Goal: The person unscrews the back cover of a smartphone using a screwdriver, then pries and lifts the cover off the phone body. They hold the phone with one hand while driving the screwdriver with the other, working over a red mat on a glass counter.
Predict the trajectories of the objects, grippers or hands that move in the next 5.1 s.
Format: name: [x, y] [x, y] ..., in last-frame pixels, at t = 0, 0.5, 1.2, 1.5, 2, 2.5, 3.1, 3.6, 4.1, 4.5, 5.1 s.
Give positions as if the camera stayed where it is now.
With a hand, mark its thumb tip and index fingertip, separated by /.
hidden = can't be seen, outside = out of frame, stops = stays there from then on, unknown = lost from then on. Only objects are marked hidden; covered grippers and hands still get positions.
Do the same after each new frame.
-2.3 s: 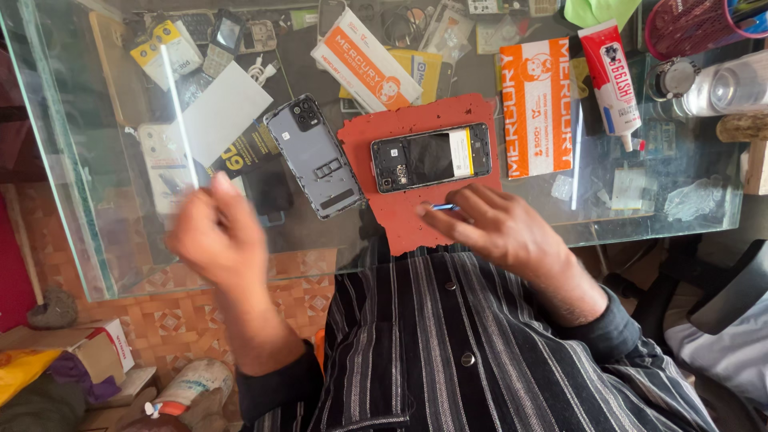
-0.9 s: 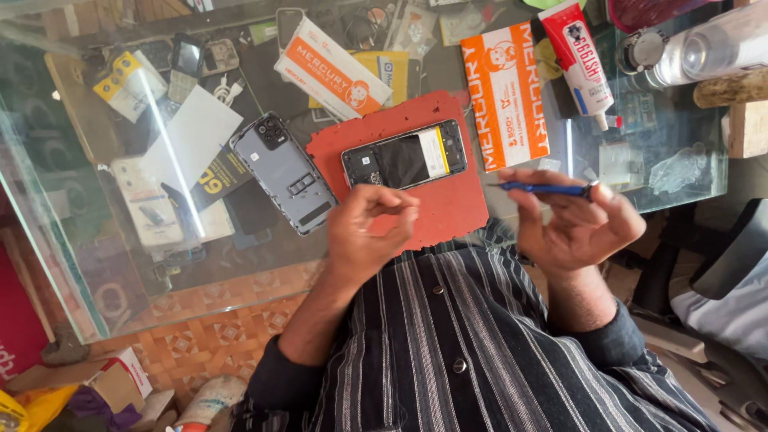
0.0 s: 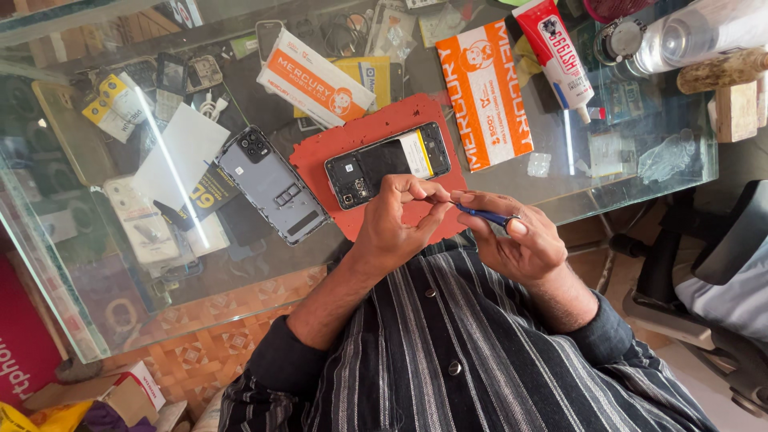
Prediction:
blue precision screwdriver: [480, 214] [470, 200] [453, 172] [445, 174] [444, 171] [447, 169] [455, 169] [492, 158] [459, 220] [456, 237] [453, 237]
left hand: [445, 203]/[418, 190] [441, 192]/[413, 182] [401, 183]/[413, 163] [418, 185]/[410, 154] [413, 180]/[407, 155] [421, 181]/[409, 158] [300, 191]/[294, 180] [279, 211]/[272, 213] [356, 228]/[330, 221] [406, 231]/[366, 229] [414, 221]/[379, 218]
right hand: [465, 217]/[512, 218] [463, 199]/[497, 198] [448, 171]/[473, 161] [435, 188]/[462, 170] [447, 186]/[472, 168] [441, 187]/[474, 173] [439, 169]/[483, 157] [470, 164]/[529, 150] [442, 219]/[509, 219] [436, 240]/[500, 246] [437, 237]/[480, 241]

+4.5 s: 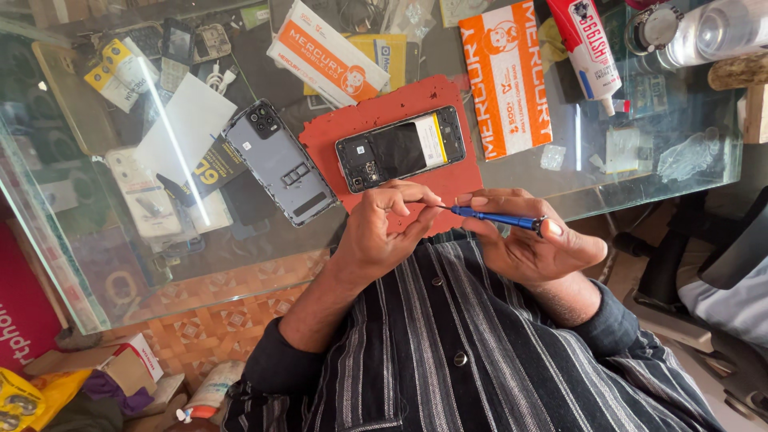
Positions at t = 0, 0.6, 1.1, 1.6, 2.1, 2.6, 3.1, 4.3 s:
blue precision screwdriver: [492, 217] [488, 216] [488, 156] [480, 158] [491, 153] [487, 157] [515, 150] [478, 152]
left hand: [436, 211]/[400, 206] [444, 202]/[413, 196] [443, 158]/[454, 144] [439, 159]/[448, 145] [267, 168]/[263, 156] [269, 189]/[263, 189] [282, 184]/[272, 184] [447, 159]/[427, 131]
right hand: [469, 220]/[537, 226] [469, 217]/[518, 220] [485, 158]/[516, 150] [462, 158]/[506, 147] [460, 153]/[521, 147] [461, 149]/[512, 151] [488, 152]/[556, 142] [478, 156]/[511, 152]

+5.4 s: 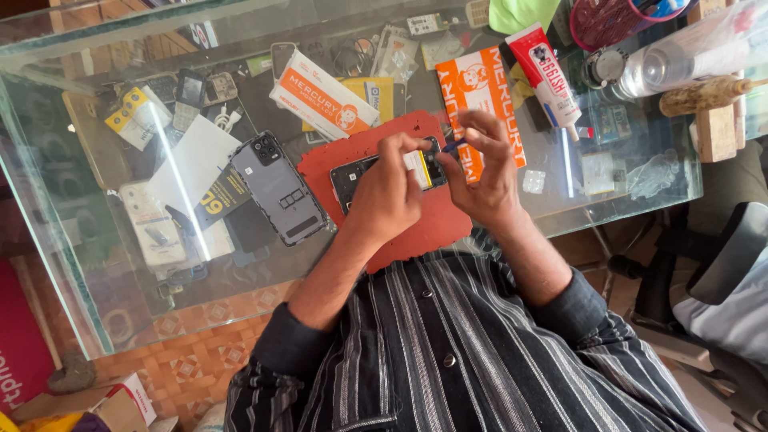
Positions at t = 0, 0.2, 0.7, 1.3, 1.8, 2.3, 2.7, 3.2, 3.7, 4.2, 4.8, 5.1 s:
blue precision screwdriver: [454, 146] [464, 148] [463, 149] [442, 156] [411, 210] [383, 226] [349, 215] [323, 182] [326, 178] [332, 174] [322, 188] [318, 187]
left hand: [410, 171]/[406, 142] [327, 171]/[325, 162] [271, 217]/[268, 215] [287, 220]/[281, 222] [346, 237]/[323, 231] [365, 238]/[329, 233] [351, 214]/[319, 209] [316, 202]/[306, 180] [273, 214]/[265, 204] [265, 220]/[263, 211] [286, 222]/[279, 223] [291, 220]/[285, 222]
right hand: [446, 155]/[472, 139] [434, 145]/[478, 125] [440, 145]/[484, 124] [431, 153]/[451, 136] [400, 219]/[442, 201] [379, 238]/[406, 218] [356, 219]/[351, 206] [332, 184]/[322, 173] [332, 184]/[324, 168] [339, 181]/[332, 163] [319, 194]/[312, 174] [323, 198]/[319, 176]

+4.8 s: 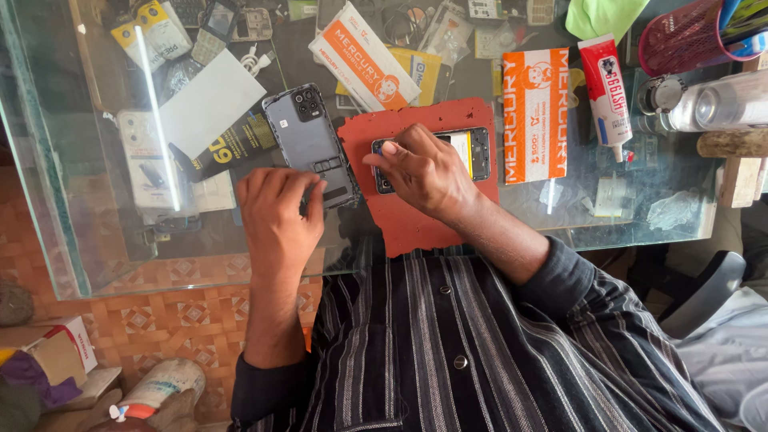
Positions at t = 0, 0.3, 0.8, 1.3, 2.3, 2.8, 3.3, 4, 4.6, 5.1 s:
blue precision screwdriver: [383, 151] [381, 149] [387, 144] [394, 143] [394, 188] [389, 188] [396, 182] [389, 182] [411, 179] [430, 175]
left hand: [319, 183]/[312, 183] [323, 182]/[318, 184] [323, 187]/[315, 188] [355, 198]/[320, 191] [388, 198]/[352, 186] [374, 201]/[353, 192] [307, 178]/[306, 167] [308, 155]/[300, 142] [342, 168]/[335, 172] [364, 185]/[353, 183]
right hand: [369, 157]/[385, 132] [376, 164]/[396, 137] [380, 165]/[406, 129] [382, 151]/[409, 124] [400, 197]/[404, 179] [398, 193]/[399, 176] [379, 194]/[388, 157] [392, 188]/[399, 166] [382, 192]/[394, 174] [423, 187]/[454, 164]

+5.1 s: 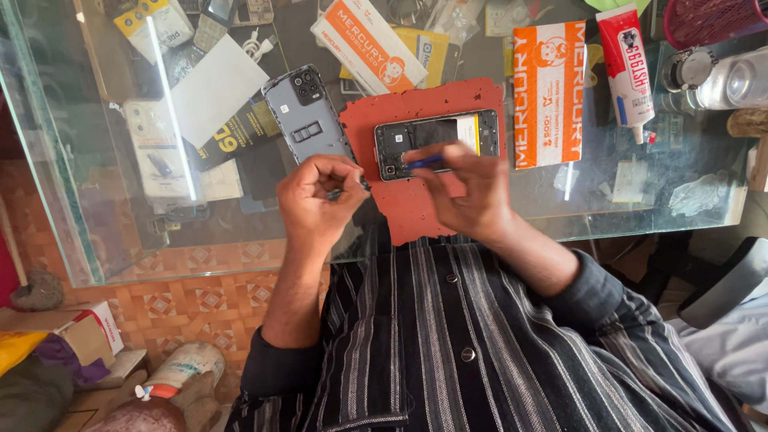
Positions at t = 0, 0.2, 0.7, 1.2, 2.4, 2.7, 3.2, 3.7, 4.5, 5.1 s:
blue precision screwdriver: [426, 161] [500, 159] [546, 196] [551, 179] [520, 133] [518, 133] [517, 137] [521, 140] [525, 184] [522, 144]
left hand: [361, 171]/[349, 169] [412, 183]/[390, 164] [485, 188]/[462, 164] [496, 174]/[475, 155] [352, 129]/[357, 115] [326, 149]/[324, 139] [333, 148]/[327, 151] [336, 152]/[325, 150] [460, 181]/[430, 163] [473, 150]/[459, 127]
right hand: [420, 173]/[450, 149] [488, 168]/[549, 152] [526, 195]/[595, 205] [536, 183]/[595, 183] [502, 139]/[545, 121] [504, 138]/[540, 120] [499, 138]/[538, 120] [497, 141]/[547, 128] [501, 187]/[579, 189] [500, 153]/[532, 149]

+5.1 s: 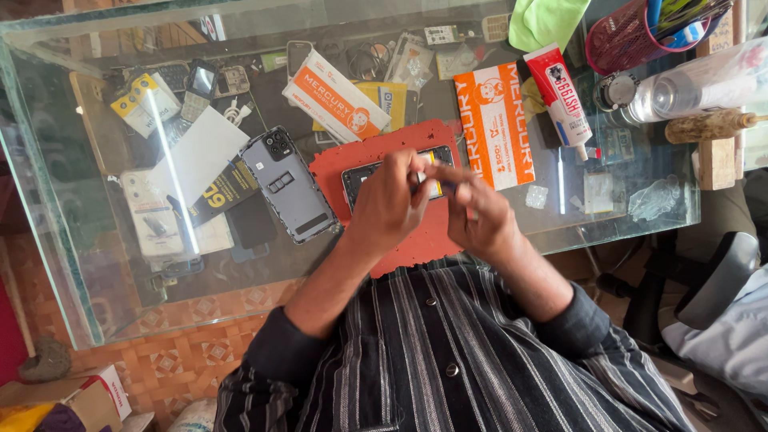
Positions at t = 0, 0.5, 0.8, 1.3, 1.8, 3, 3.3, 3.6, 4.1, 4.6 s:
blue precision screwdriver: [460, 173] [451, 144] [451, 142] [452, 138] [450, 136] [451, 137] [460, 136] [471, 159] [448, 229] [449, 222]
left hand: [431, 181]/[413, 163] [439, 165]/[421, 136] [425, 162]/[424, 134] [383, 159]/[381, 137] [234, 201]/[235, 187] [311, 188]/[305, 186] [292, 217]/[281, 221] [394, 238]/[369, 228] [413, 231]/[385, 219] [425, 216]/[402, 198]
right hand: [446, 183]/[459, 178] [443, 134]/[465, 106] [445, 132]/[466, 106] [436, 133]/[461, 103] [441, 134]/[463, 109] [438, 134]/[459, 110] [450, 135]/[474, 114] [456, 165]/[495, 140] [439, 234]/[485, 229] [444, 217]/[452, 214]

